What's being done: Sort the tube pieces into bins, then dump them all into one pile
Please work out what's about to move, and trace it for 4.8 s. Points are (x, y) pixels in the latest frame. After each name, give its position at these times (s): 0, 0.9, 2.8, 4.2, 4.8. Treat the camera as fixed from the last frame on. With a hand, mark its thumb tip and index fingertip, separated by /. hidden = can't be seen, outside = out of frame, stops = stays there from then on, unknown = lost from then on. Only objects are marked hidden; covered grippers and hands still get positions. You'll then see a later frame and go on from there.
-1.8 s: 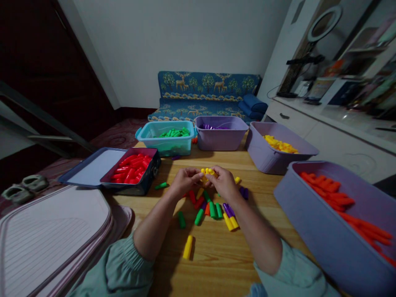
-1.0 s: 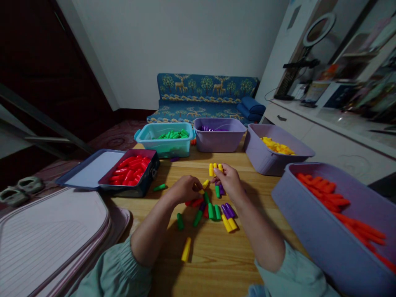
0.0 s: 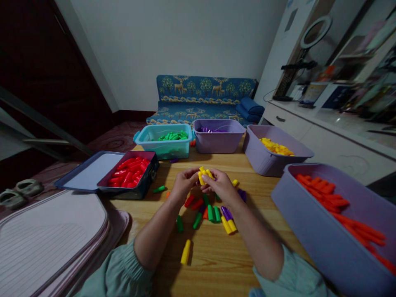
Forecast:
bunch of yellow tube pieces: (205, 175) (218, 168) (219, 168) (254, 152) hidden
left hand: (204, 173)/(204, 171) (199, 182)/(201, 174) (188, 167)/(201, 164) (199, 171)/(205, 172) (198, 171)/(205, 172)
right hand: (201, 176)/(202, 175) (217, 168)/(218, 168) (212, 168)/(210, 168) (251, 142)/(256, 143) unknown

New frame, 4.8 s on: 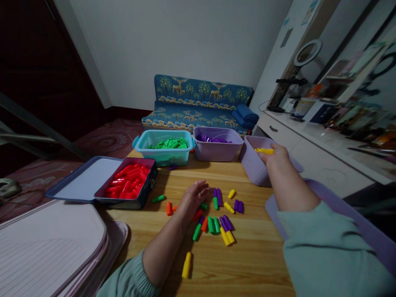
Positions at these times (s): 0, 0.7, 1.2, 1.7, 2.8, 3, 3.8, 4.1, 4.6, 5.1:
bunch of purple tube pieces: (218, 196) (218, 196) (218, 196) (217, 199) (241, 223) (236, 231) (219, 208) (217, 204) (237, 211) (238, 211)
pair of purple tube pieces: (226, 223) (226, 223) (226, 223) (226, 223) (226, 223) (226, 223) (226, 223) (226, 223) (226, 223) (218, 221)
left hand: (199, 181)/(205, 182) (198, 181)/(204, 182) (205, 186)/(207, 184) (203, 192)/(206, 187) (202, 225)/(205, 218) (198, 232)/(204, 222) (201, 199)/(208, 193) (213, 196)/(212, 187) (200, 208)/(205, 207) (210, 222)/(220, 225)

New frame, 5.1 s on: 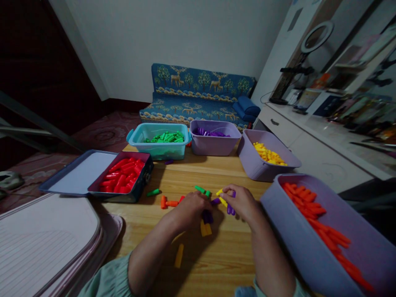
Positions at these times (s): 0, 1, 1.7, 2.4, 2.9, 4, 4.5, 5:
bunch of purple tube pieces: (231, 205) (218, 192) (220, 197) (213, 192) (210, 182) (211, 185) (201, 184) (195, 190)
pair of purple tube pieces: (207, 217) (202, 187) (199, 192) (193, 179) (197, 181) hidden hidden hidden
pair of yellow tube pieces: (205, 229) (210, 185) (215, 184) (199, 200) stops
left hand: (204, 215)/(213, 219) (206, 194)/(204, 189) (203, 198)/(204, 188) (193, 180)/(196, 176) (194, 179)/(198, 177) (194, 176)/(193, 175) (191, 173)/(202, 175) (192, 176)/(200, 178)
right hand: (222, 195)/(222, 194) (216, 182)/(215, 179) (216, 184)/(216, 183) (209, 186)/(211, 184) (212, 183)/(215, 177) (213, 183)/(213, 180) (210, 187)/(209, 174) (224, 188)/(207, 173)

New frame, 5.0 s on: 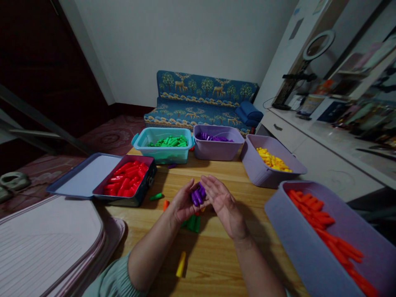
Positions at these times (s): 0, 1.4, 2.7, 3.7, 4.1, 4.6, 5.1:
bunch of purple tube pieces: (198, 195) (197, 192) (215, 138) hidden hidden hidden hidden
bunch of purple tube pieces: hidden hidden (196, 189) (204, 188) (203, 190) (190, 189) (189, 188)
left hand: (195, 181)/(203, 183) (197, 189)/(199, 180) (214, 135)/(215, 134) (186, 177)/(188, 176) (196, 177)/(207, 183) (190, 175)/(198, 178) (191, 176)/(198, 178)
right hand: (228, 194)/(211, 178) (211, 196)/(208, 191) (215, 142)/(216, 138) (199, 189)/(202, 180) (206, 184)/(208, 179) (226, 206)/(225, 200) (223, 213)/(221, 204)

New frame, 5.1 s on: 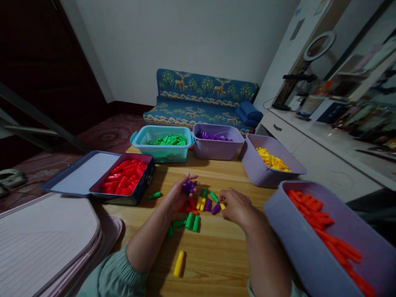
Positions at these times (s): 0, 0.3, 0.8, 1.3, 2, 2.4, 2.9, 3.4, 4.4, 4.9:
bunch of purple tube pieces: (188, 187) (189, 187) (189, 188) (192, 188) (199, 190) (203, 189) (203, 192) (198, 189) (195, 182) (192, 183)
pair of purple tube pieces: (212, 207) (212, 207) (209, 201) (214, 193) (210, 186) hidden hidden hidden hidden hidden
left hand: (190, 175)/(197, 177) (190, 174)/(197, 177) (191, 175)/(198, 177) (195, 176)/(201, 178) (198, 180)/(204, 184) (202, 181)/(209, 183) (200, 179)/(212, 186) (199, 182)/(208, 179) (188, 175)/(196, 173) (188, 176)/(193, 174)
right hand: (222, 213)/(220, 204) (220, 216)/(213, 211) (206, 206)/(207, 200) (210, 197)/(210, 188) (204, 188)/(207, 179) (207, 187)/(205, 182) (201, 189)/(199, 182) (215, 181)/(212, 173) (192, 211)/(190, 204) (230, 212)/(226, 204)

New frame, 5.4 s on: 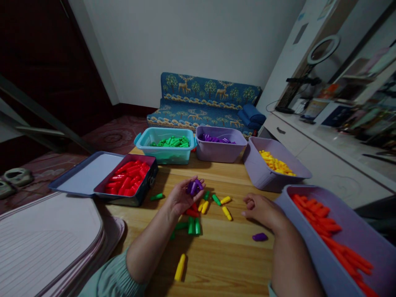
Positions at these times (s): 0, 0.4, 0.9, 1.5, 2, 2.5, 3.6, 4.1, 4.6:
pair of yellow tube pieces: (204, 206) (204, 206) (204, 206) (204, 206) (204, 206) (204, 206) (204, 203) (200, 187) (199, 185)
bunch of purple tube pieces: (195, 186) (194, 187) (196, 190) (202, 197) (206, 194) (208, 194) hidden (196, 198) (199, 195)
yellow tube piece: (226, 200) (226, 200) hidden hidden hidden hidden (221, 206) (224, 190) (212, 188)
left hand: (195, 180)/(198, 178) (197, 180)/(199, 179) (198, 186)/(199, 179) (204, 195)/(208, 180) (207, 191)/(208, 186) (205, 193)/(203, 195) (203, 209)/(207, 202) (199, 185)/(207, 182) (192, 177)/(204, 174)
right hand: (244, 211)/(245, 202) (220, 205)/(219, 196) (214, 200)/(213, 190) (210, 199)/(201, 185) (210, 192)/(209, 189) (210, 194)/(207, 190) (220, 212)/(218, 204) (216, 189)/(217, 190) (208, 188)/(208, 183)

